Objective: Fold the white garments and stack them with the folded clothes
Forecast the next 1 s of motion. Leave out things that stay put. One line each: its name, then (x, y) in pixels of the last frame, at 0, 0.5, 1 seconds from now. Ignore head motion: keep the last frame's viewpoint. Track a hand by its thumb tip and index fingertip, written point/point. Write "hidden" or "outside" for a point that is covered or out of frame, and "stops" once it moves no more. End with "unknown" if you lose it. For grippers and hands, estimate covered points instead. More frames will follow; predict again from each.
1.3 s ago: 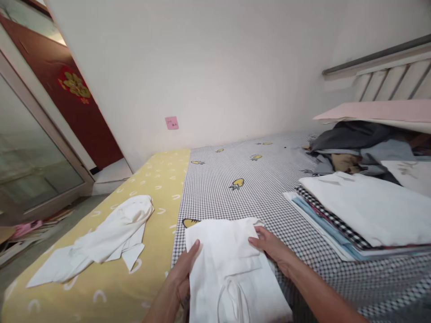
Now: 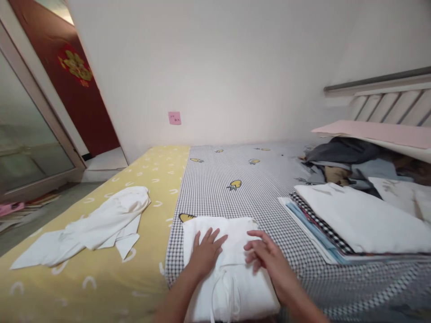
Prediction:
left hand: (217, 249)/(226, 237) (216, 248)/(226, 237) (205, 234)/(213, 228)
right hand: (250, 244)/(247, 238) (243, 262)/(241, 252) (229, 239)/(226, 226)

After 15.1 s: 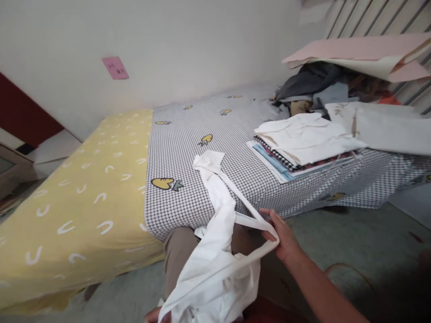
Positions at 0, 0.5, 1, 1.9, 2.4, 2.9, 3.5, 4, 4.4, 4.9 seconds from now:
white long-sleeved shirt: (215, 256) (223, 256) (220, 258) (197, 271) (178, 226) (99, 96) (195, 182) (196, 183) (194, 184) (198, 181)

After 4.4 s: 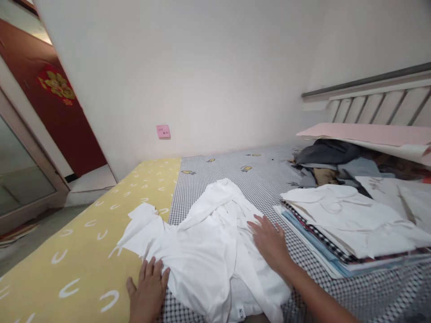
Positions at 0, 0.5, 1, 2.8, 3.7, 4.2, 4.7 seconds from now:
white long-sleeved shirt: (219, 249) (222, 245) (212, 245) (235, 240) (230, 241) stops
left hand: (163, 270)/(162, 263) (213, 226)/(219, 220) (178, 207)/(177, 205) (234, 231)/(234, 230) (245, 265)/(235, 257) (231, 250)/(222, 259) (241, 253)/(242, 249)
right hand: (262, 237)/(253, 226) (252, 238)/(247, 227) (253, 237)/(249, 225) unknown

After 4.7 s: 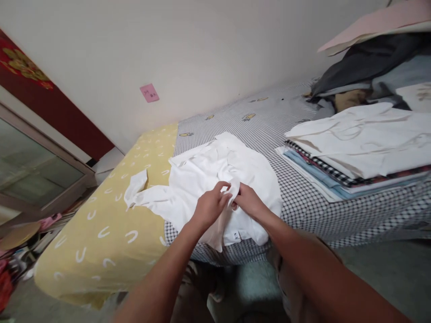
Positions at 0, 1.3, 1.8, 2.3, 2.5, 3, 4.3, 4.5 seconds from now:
left hand: (229, 194)/(231, 190) (218, 195)/(214, 209) (219, 201)/(218, 204) (215, 202)/(215, 208) (215, 202)/(214, 207) (215, 201)/(215, 205) (211, 203)/(210, 201) (206, 205)/(207, 196)
right hand: (230, 197)/(227, 192) (228, 200)/(221, 187) (228, 205)/(231, 205) (245, 215)/(263, 217) (249, 231)/(265, 230) (267, 245)/(268, 252) (271, 207)/(265, 214) (270, 236)/(273, 231)

